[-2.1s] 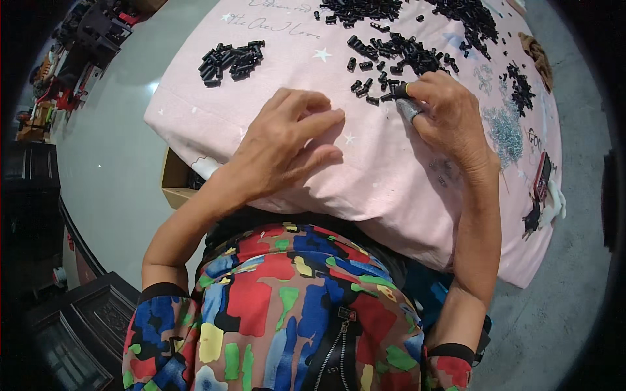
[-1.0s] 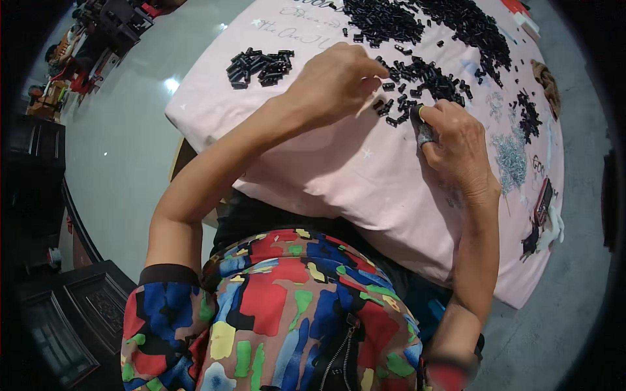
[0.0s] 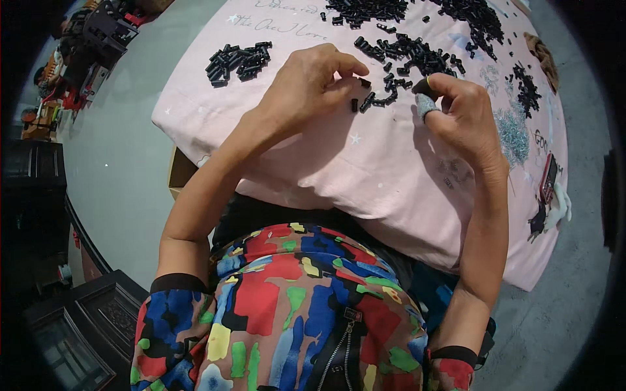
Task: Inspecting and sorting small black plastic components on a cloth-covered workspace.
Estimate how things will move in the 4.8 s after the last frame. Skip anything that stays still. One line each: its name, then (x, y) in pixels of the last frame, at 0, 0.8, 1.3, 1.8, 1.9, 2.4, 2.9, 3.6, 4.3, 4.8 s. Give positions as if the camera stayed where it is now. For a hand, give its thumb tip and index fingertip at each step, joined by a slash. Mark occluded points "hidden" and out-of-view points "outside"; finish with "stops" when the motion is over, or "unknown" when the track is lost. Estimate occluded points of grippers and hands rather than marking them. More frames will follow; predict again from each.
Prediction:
small black plastic tube: (364, 83) hidden hidden (389, 76) (387, 76) (365, 70) (357, 90) (362, 97) (365, 100) (366, 100)
left hand: (356, 87)/(364, 73) (363, 83)/(370, 75) (366, 82)/(367, 76) (381, 72)/(389, 70) (377, 66)/(386, 67) (356, 63)/(370, 59) (351, 85)/(365, 84) (354, 96)/(368, 90) (358, 99)/(375, 94) (358, 97)/(374, 95)
right hand: (432, 109)/(431, 97) (426, 102)/(416, 88) (424, 94)/(411, 76) (421, 87)/(410, 70) (419, 87)/(409, 69) (437, 99)/(423, 81) (473, 126)/(475, 123) (471, 142)/(461, 128) (450, 134)/(448, 122) (442, 131)/(440, 116)

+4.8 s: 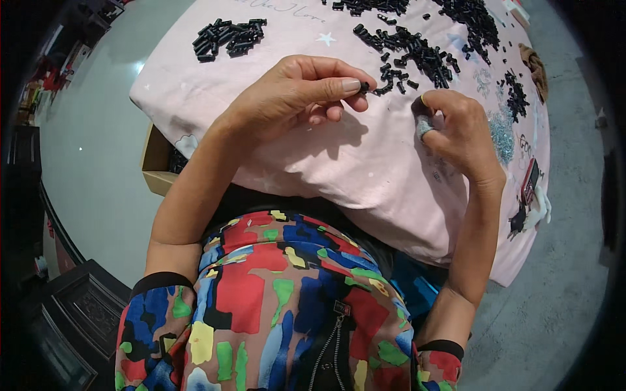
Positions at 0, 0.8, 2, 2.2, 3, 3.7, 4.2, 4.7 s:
small black plastic tube: (364, 87) (377, 108) (341, 70) (345, 73) (354, 82) (353, 81) (357, 83) (357, 84)
left hand: (356, 83)/(372, 83) (371, 108)/(378, 103) (334, 76)/(345, 68) (339, 79)/(349, 71) (349, 88)/(360, 83) stops
right hand: (433, 126)/(432, 111) (399, 113)/(396, 89) (390, 88)/(381, 74) (389, 90)/(382, 74) (386, 101)/(378, 82) (388, 97)/(380, 78) (386, 97)/(372, 73) (386, 95)/(377, 73)

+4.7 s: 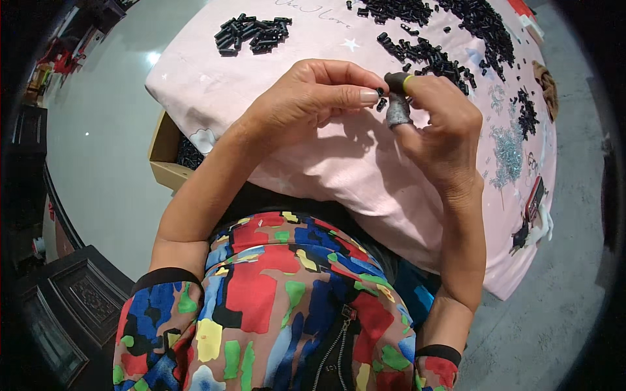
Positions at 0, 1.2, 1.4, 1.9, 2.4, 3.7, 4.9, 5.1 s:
small black plastic tube: (379, 93) (378, 90) (381, 91) (380, 96) (377, 98) (387, 87) (393, 96) (391, 96)
small black plastic insert: hidden (395, 86) (399, 86) (388, 93) (383, 97) (391, 83) (398, 98) (396, 100)
left hand: (369, 98)/(381, 90) (371, 96)/(380, 83) (374, 101)/(380, 85) (375, 108)/(380, 90) (375, 107)/(377, 92) (371, 87)/(383, 84) (379, 92)/(392, 97) (376, 92)/(390, 95)
right hand: (406, 105)/(399, 83) (409, 96)/(403, 71) (413, 97)/(406, 72) (405, 106)/(398, 83) (400, 106)/(393, 85) (387, 109)/(392, 66) (396, 107)/(395, 73) (392, 112)/(394, 78)

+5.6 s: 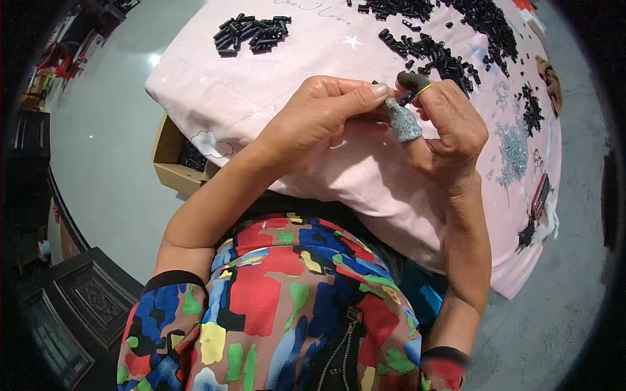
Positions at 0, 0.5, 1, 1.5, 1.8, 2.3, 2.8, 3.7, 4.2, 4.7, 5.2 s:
small black plastic tube: (377, 85) (298, 53) (235, 39) hidden hidden hidden hidden hidden hidden hidden hidden
small black plastic tube: hidden hidden hidden hidden (386, 83) (393, 114) (400, 98) (375, 89) stops
left hand: (377, 90)/(394, 97) (385, 86)/(397, 95) (258, 34)/(258, 25) (361, 78)/(373, 64) (377, 86)/(381, 78) (384, 112)/(390, 102) (393, 103)/(397, 92) (368, 91)/(375, 80) (361, 89)/(375, 76) (371, 97)/(377, 86) (374, 97)/(377, 86)
right hand: (406, 111)/(410, 85) (402, 106)/(406, 78) (409, 104)/(409, 93) (403, 106)/(402, 99) (426, 102)/(420, 95) (472, 166)/(477, 166) (467, 140)/(463, 129) (478, 144)/(473, 132) (477, 148)/(471, 130) (475, 149)/(471, 133) (474, 138)/(466, 122)

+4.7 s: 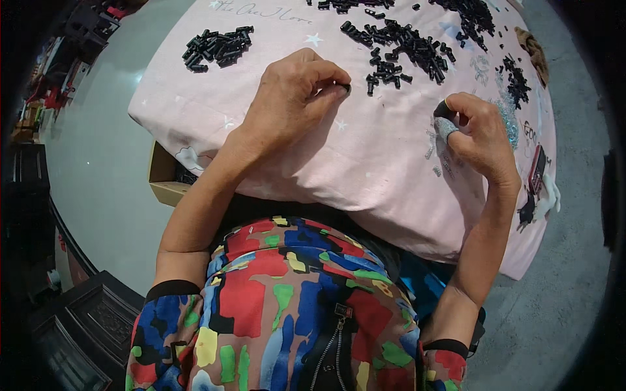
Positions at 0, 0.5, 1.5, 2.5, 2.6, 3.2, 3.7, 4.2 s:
small black plastic tube: (345, 87) (344, 87) (350, 73) (363, 95) (364, 96) (351, 86) (339, 78) (352, 91)
left hand: (339, 91)/(344, 79) (343, 91)/(345, 79) (347, 69)/(365, 66) (355, 98)/(360, 91) (355, 98)/(360, 90) (329, 76)/(346, 68) (336, 86)/(348, 78) (346, 96)/(359, 87)
right hand: (458, 129)/(452, 114) (454, 118)/(443, 103) (387, 88)/(380, 70) (390, 105)/(381, 87) (390, 105)/(376, 86) (403, 85)/(398, 76) (388, 94)/(379, 80) (380, 93)/(363, 69)

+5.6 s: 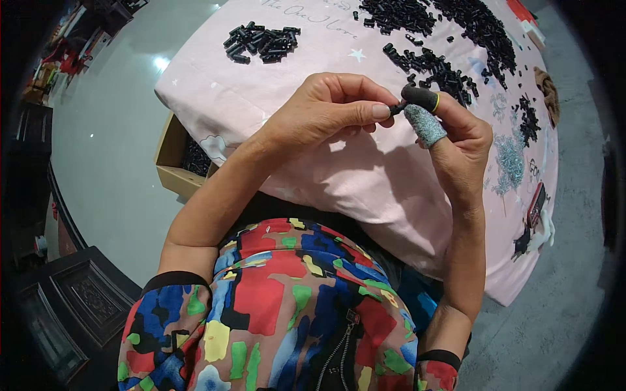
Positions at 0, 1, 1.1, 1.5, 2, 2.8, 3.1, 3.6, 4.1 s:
small black plastic tube: (393, 109) (392, 108) (393, 109) (393, 110) (393, 108) (400, 104) (402, 110) (402, 119) (406, 123)
small black plastic insert: (402, 105) (399, 105) (400, 106) (399, 109) (398, 107) (405, 103) (406, 112) (405, 122) (409, 126)
left hand: (386, 110)/(393, 104) (384, 106)/(390, 104) (385, 107)/(391, 105) (387, 111)/(391, 109) (388, 112)/(390, 108) (389, 102)/(396, 106) (391, 110)/(399, 113) (392, 113)/(395, 123) (400, 118)/(399, 128)
right hand: (413, 115)/(408, 93) (410, 118)/(405, 95) (411, 119)/(406, 96) (410, 119)/(407, 99) (415, 121)/(404, 100) (396, 127)/(406, 87) (399, 125)/(401, 87) (394, 134)/(401, 100) (392, 139)/(401, 103)

